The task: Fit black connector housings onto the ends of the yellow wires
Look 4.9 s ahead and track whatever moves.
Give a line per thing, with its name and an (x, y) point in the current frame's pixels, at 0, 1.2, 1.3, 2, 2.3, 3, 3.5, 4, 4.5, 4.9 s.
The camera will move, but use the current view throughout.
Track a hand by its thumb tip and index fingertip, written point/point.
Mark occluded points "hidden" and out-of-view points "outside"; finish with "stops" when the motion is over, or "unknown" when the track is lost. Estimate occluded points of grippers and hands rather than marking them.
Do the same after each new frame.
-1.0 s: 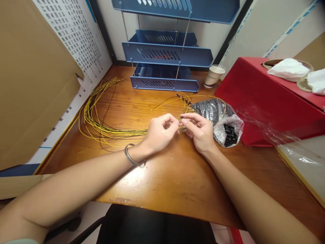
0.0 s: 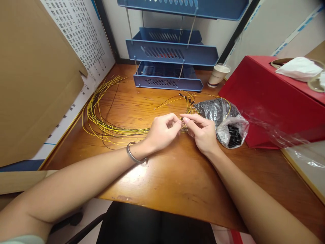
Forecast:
black connector housing: (182, 116) (192, 120) (195, 121) hidden hidden hidden hidden hidden (197, 123) (199, 120)
right hand: (183, 119)/(179, 118) (192, 117)/(192, 116) (193, 118)/(193, 118) (185, 120)/(183, 120) (187, 114)/(188, 118) (185, 119)/(185, 121) (186, 118)/(189, 122) (185, 118)/(184, 120) (198, 117)/(191, 109) (195, 116)/(196, 106)

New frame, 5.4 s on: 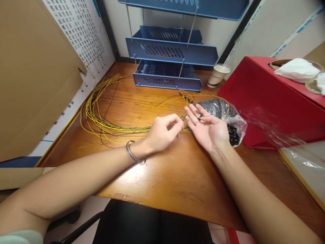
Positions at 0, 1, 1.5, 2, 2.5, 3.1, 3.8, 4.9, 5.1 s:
black connector housing: (201, 117) (192, 115) (187, 115) (183, 116) (182, 116) (181, 117) (180, 119) hidden hidden
left hand: (184, 124)/(181, 131) (184, 125)/(181, 132) (182, 121)/(179, 129) (178, 121)/(175, 128) (178, 122)/(176, 128) (179, 122)/(175, 129) (178, 121)/(175, 128) (180, 122)/(175, 131) (180, 121)/(175, 131)
right hand: (198, 119)/(198, 106) (193, 110)/(192, 108) (189, 111)/(189, 113) (186, 116)/(185, 117) (184, 116)/(184, 117) (183, 118)/(183, 119) (182, 118)/(182, 120) (179, 120)/(179, 123) (179, 121)/(180, 123)

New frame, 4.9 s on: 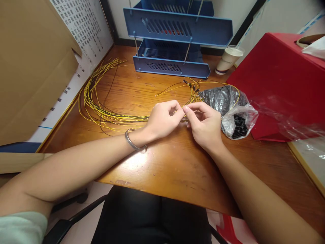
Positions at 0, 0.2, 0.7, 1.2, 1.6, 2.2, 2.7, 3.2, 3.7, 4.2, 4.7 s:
left hand: (185, 110)/(178, 119) (184, 110)/(178, 120) (185, 110)/(179, 120) (185, 112)/(178, 121) (185, 112)/(179, 122) (185, 112)/(180, 122) (185, 112)/(181, 122) (185, 112)/(180, 122) (189, 114)/(182, 125) (189, 116)/(183, 125) (181, 107)/(180, 114)
right hand: (183, 108)/(183, 111) (183, 109)/(183, 111) (183, 108)/(184, 112) (181, 110)/(184, 112) (182, 110)/(185, 113) (182, 108)/(187, 113) (181, 107)/(186, 113) (182, 107)/(185, 115) (186, 105)/(189, 120) (188, 103)/(192, 119) (175, 121)/(182, 134)

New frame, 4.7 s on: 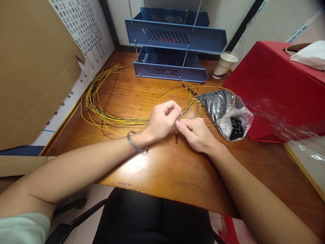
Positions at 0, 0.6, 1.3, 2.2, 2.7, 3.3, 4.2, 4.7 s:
black connector housing: (177, 139) (177, 139) (177, 139) (177, 139) (177, 139) (174, 149) (190, 103) (193, 103)
yellow wire: (181, 112) (182, 111) (185, 113) (187, 116) (186, 115) (183, 112) stops
left hand: (180, 110)/(179, 117) (181, 111)/(179, 117) (183, 115)/(181, 121) (186, 117)/(183, 124) (184, 117)/(183, 124) (181, 112)/(180, 119) stops
right hand: (174, 124)/(181, 136) (171, 132)/(183, 143) (170, 134)/(180, 144) (168, 142)/(180, 148) (166, 138)/(171, 143) (178, 150)/(174, 152) (189, 107)/(190, 102) (190, 105)/(187, 96)

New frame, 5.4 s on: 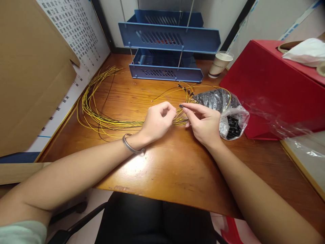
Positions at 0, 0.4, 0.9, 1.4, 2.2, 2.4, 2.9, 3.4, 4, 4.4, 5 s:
black connector housing: (181, 106) (180, 107) (181, 108) (180, 108) (180, 109) (180, 108) (180, 109) (180, 109) (181, 108) (192, 111) hidden
right hand: (183, 109)/(180, 105) (182, 111)/(178, 107) (182, 111)/(181, 108) (181, 110)/(182, 108) (181, 111)/(182, 109) (182, 110)/(182, 108) (183, 110)/(181, 107) (183, 110)/(182, 106) (184, 109)/(183, 107) (192, 105)/(189, 105) (181, 110)/(181, 111)

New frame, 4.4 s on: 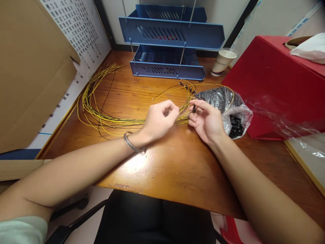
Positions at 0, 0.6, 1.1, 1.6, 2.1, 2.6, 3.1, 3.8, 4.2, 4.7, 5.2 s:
left hand: (179, 110)/(177, 118) (183, 110)/(179, 119) (184, 113)/(179, 122) (185, 114)/(180, 122) (183, 111)/(179, 119) (185, 113)/(179, 122) (184, 114)/(179, 123) (183, 114)/(178, 122) (184, 114)/(179, 122) (183, 111)/(179, 119) (184, 115)/(178, 124)
right hand: (194, 103)/(191, 103) (182, 108)/(183, 109) (183, 109)/(186, 112) (183, 108)/(189, 113) (187, 103)/(181, 104) (183, 107)/(183, 110) (195, 95)/(192, 105) (183, 107)/(184, 110) (183, 107)/(186, 110) (186, 102)/(186, 104) (182, 108)/(184, 113)

